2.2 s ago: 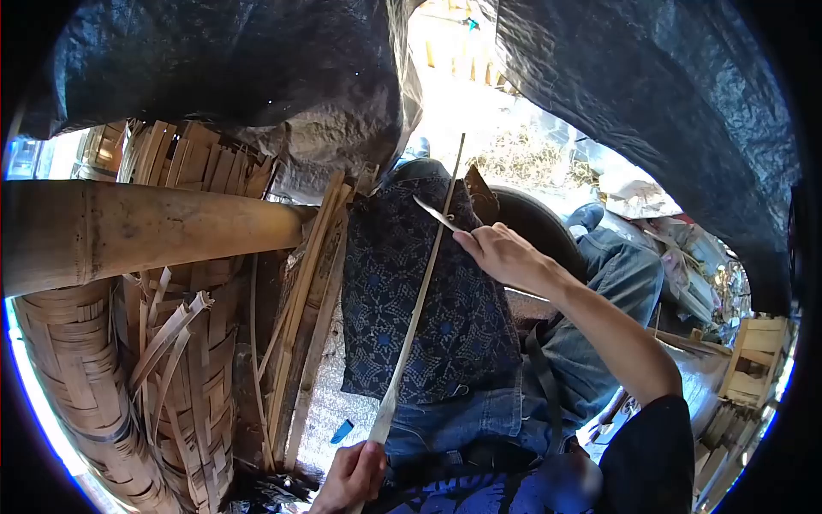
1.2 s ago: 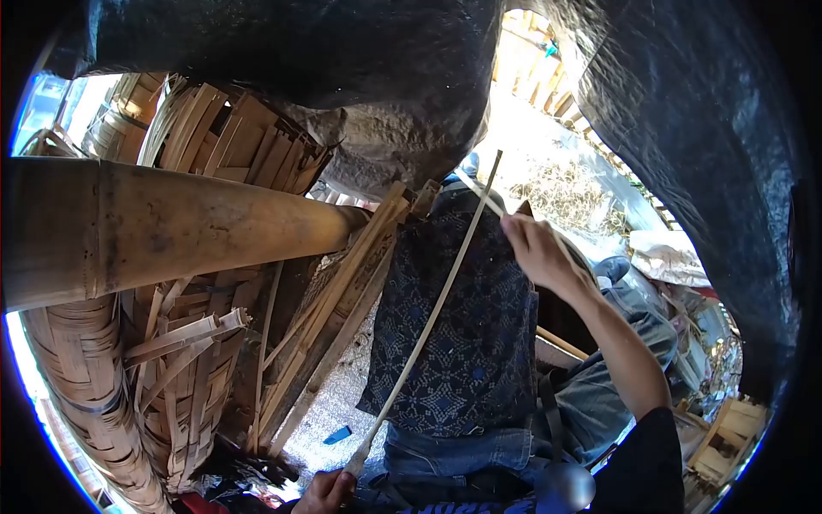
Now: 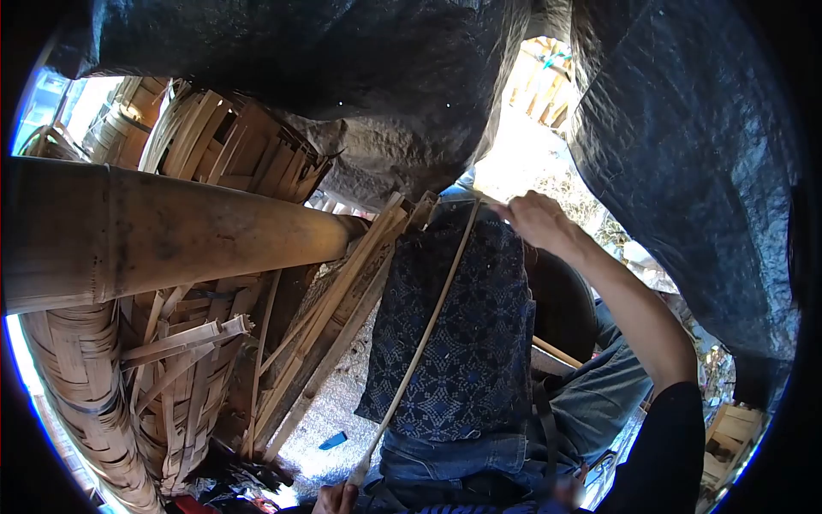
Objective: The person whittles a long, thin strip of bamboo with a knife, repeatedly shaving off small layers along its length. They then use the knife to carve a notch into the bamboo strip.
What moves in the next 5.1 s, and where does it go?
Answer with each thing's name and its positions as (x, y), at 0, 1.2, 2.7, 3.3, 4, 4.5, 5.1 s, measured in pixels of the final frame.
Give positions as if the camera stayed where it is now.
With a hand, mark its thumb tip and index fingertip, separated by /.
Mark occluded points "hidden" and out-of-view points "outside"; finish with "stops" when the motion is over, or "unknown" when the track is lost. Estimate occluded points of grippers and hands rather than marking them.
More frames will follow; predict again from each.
long thin bamboo strip: (412, 368) (444, 316) (424, 350) (427, 361) (443, 343) (432, 342) (424, 354)
knife with blue handle: (496, 204) (471, 331) (476, 233) (510, 214) (487, 320) (474, 315) (481, 276)
left hand: (354, 486)/(359, 495) (413, 407)/(424, 421) (372, 475)/(377, 491) (365, 461)/(366, 473) (399, 439)/(402, 467) (392, 453)/(397, 470) (364, 484)/(376, 503)
right hand: (497, 212)/(526, 223) (474, 340)/(504, 346) (487, 238)/(523, 250) (514, 223)/(530, 243) (493, 333)/(520, 341) (477, 325)/(512, 330) (484, 281)/(521, 298)

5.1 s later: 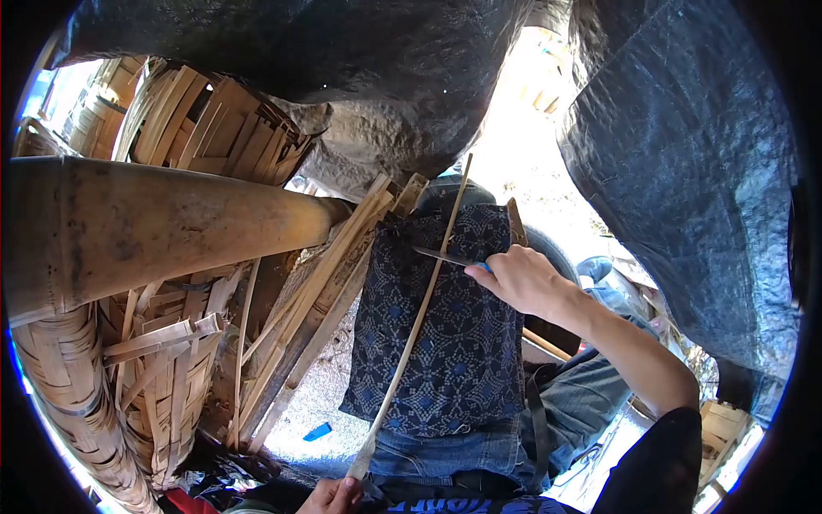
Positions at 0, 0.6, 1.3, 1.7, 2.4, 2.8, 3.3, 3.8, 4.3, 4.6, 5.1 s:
long thin bamboo strip: (410, 344) (395, 369) (456, 340) (454, 347) (440, 358) (464, 335) (455, 334) (436, 342) (447, 329) (466, 292) (471, 298)
knife with blue handle: (469, 263) (550, 175) (498, 309) (491, 270) (529, 216) (492, 330) (495, 289) (504, 216) (536, 215) (493, 317) (498, 272)
left hand: (352, 481)/(365, 500) (313, 494)/outside (407, 406)/(399, 434) (397, 429)/(386, 456) (381, 447)/(374, 478) (430, 386)/(423, 421) (412, 399)/(405, 433) (363, 451)/(363, 473) (391, 412)/(402, 446) (414, 359)/(432, 395) (440, 364)/(445, 391)
right hand: (473, 269)/(511, 287) (543, 176)/(558, 200) (501, 319)/(518, 330) (493, 285)/(513, 300) (532, 197)/(533, 220) (495, 343)/(512, 349) (499, 300)/(513, 319) (511, 230)/(517, 247) (542, 202)/(538, 236) (503, 325)/(514, 337) (499, 280)/(519, 296)

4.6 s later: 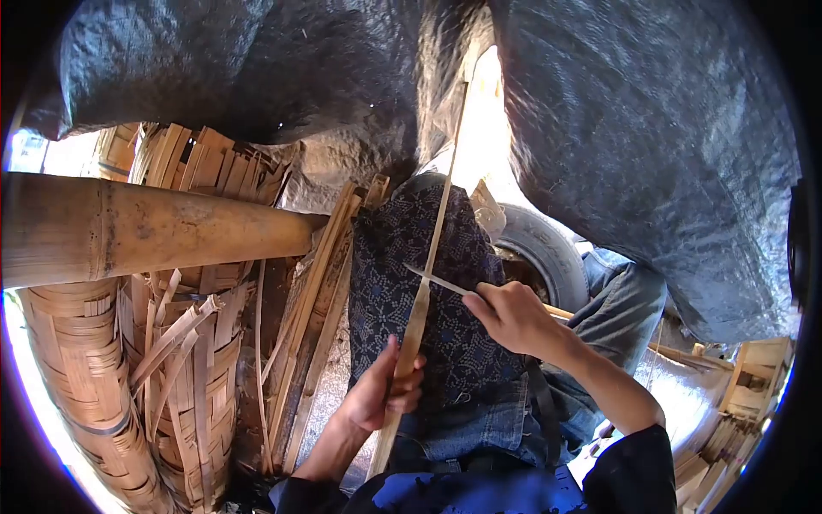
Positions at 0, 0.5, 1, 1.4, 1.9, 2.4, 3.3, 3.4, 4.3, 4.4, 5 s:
long thin bamboo strip: (428, 271) (436, 277) (438, 278) (439, 281) (439, 283) (426, 299) (425, 322) (425, 318) (422, 316) (424, 315) (427, 308)
knife with blue handle: (459, 290) (457, 251) (452, 273) (458, 246) (466, 231) (461, 285) (448, 264) (449, 268) (453, 271) (456, 282) (457, 258)
left hand: (392, 336)/(413, 368) (417, 339)/(428, 365) (423, 338)/(435, 361) (421, 341)/(432, 363) (420, 346)/(429, 370) (402, 366)/(406, 391) (397, 399)/(403, 424) (396, 397)/(404, 421) (394, 406)/(398, 432) (397, 402)/(403, 429) (400, 402)/(403, 428)
right hand: (467, 295)/(485, 307) (457, 256)/(484, 270) (456, 283)/(487, 298) (460, 255)/(487, 274) (469, 242)/(497, 257) (472, 290)/(493, 308) (453, 276)/(479, 290) (455, 277)/(480, 291) (461, 282)/(485, 298) (460, 293)/(486, 302) (465, 268)/(484, 292)

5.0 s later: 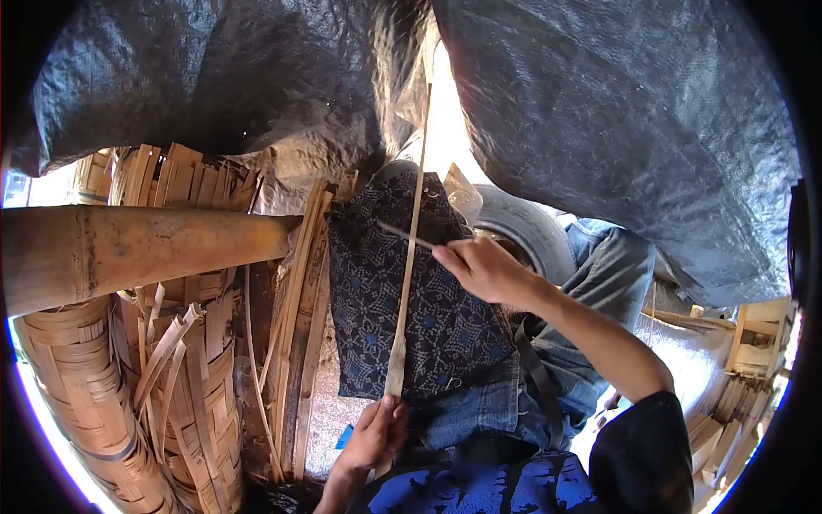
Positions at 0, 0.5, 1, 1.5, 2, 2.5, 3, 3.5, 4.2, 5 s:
long thin bamboo strip: (405, 298) (400, 302) (399, 311) (400, 310) (399, 317) (395, 343) (400, 321) (396, 333) (396, 344) (394, 355)
knife with blue handle: (429, 245) (421, 257) (417, 251) (423, 231) (421, 253) (426, 220) (430, 248) (423, 252) (427, 251) (418, 258)
left hand: (388, 394)/(395, 420) (381, 393)/(390, 419) (389, 406)/(393, 431) (381, 392)/(397, 411) (387, 401)/(392, 419) (386, 461)/(379, 443) (386, 365)/(402, 385) (388, 395)/(397, 414) (389, 387)/(397, 401) (392, 413)/(397, 427)
right hand: (437, 254)/(461, 276) (428, 268)/(466, 279) (422, 263)/(456, 273) (428, 239)/(462, 263) (429, 266)/(467, 277) (433, 235)/(462, 248) (438, 261)/(471, 277) (432, 262)/(470, 275) (436, 261)/(477, 278) (423, 270)/(463, 280)

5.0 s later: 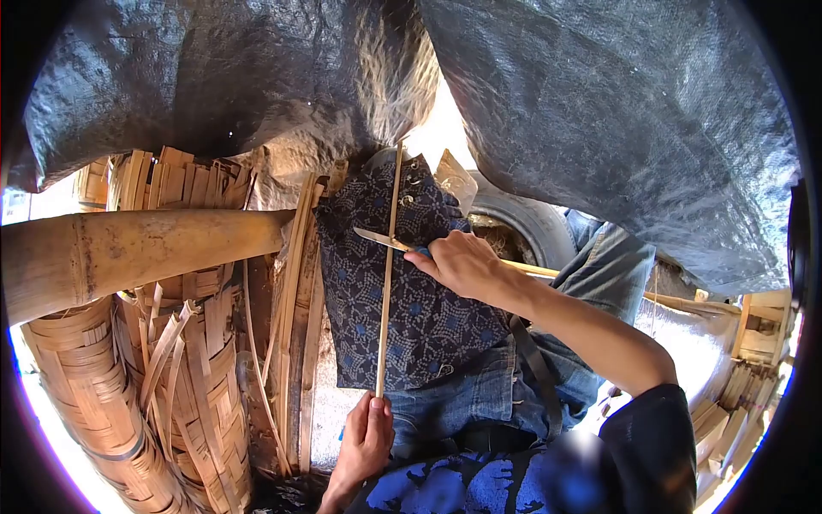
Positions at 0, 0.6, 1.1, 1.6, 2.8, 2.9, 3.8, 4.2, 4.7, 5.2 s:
long thin bamboo strip: (383, 344) (390, 323) (392, 329) (382, 341) (367, 360) (371, 336) (392, 320) (391, 338) (377, 340) (391, 315)
knife with blue handle: (405, 248) (419, 231) (418, 224) (416, 225) (445, 171) (443, 192) (424, 228) (411, 208) (449, 166) (416, 219)
left hand: (381, 402)/(387, 416) (381, 366)/(390, 389) (390, 381)/(396, 405) (368, 398)/(378, 426) (360, 413)/(373, 439) (365, 378)/(378, 405) (385, 358)/(397, 387) (380, 388)/(393, 416) (369, 392)/(378, 419) (383, 340)/(398, 360)
right hand: (410, 260)/(451, 268) (422, 250)/(446, 254) (426, 239)/(452, 256) (427, 230)/(450, 251) (440, 152)/(456, 193) (438, 191)/(456, 227) (426, 237)/(462, 251) (416, 217)/(452, 231) (444, 168)/(456, 200) (411, 240)/(441, 246)

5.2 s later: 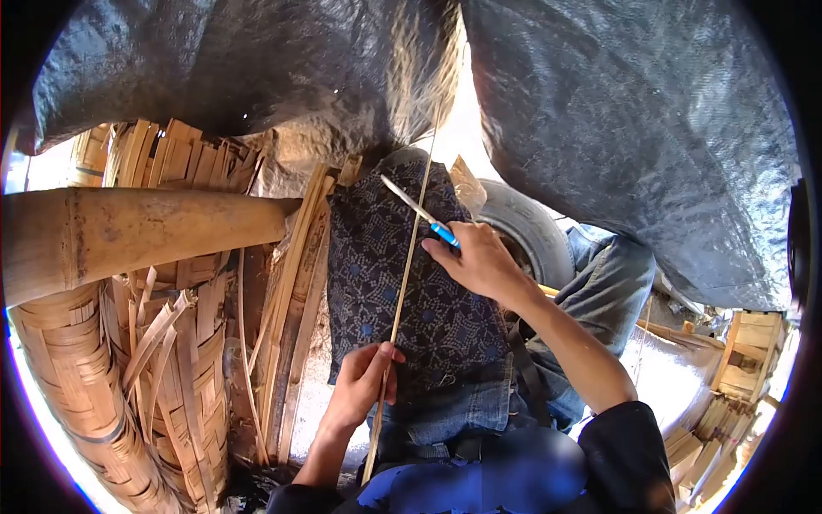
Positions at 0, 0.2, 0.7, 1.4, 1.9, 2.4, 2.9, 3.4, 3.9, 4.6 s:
long thin bamboo strip: (397, 317) (394, 329) (414, 292) (406, 281) (393, 284) (408, 278) (404, 281) (398, 269) (394, 288) (405, 285)
knife with blue handle: (432, 221) (440, 218) (455, 165) (430, 287) (417, 282) (411, 246) (423, 239) (420, 215) (420, 203) (426, 237)
left hand: (388, 342)/(400, 363) (382, 351)/(399, 371) (388, 367)/(407, 368) (395, 325)/(412, 331) (384, 323)/(401, 331) (394, 326)/(410, 331) (395, 326)/(410, 334) (388, 326)/(402, 335) (379, 358)/(394, 366) (392, 331)/(406, 341)
right hand: (426, 243)/(453, 251) (418, 233)/(426, 260) (436, 185)/(427, 207) (439, 297)/(467, 305) (421, 293)/(455, 297) (417, 256)/(446, 266) (431, 254)/(462, 266) (422, 219)/(452, 230) (428, 211)/(451, 234) (429, 245)/(459, 260)

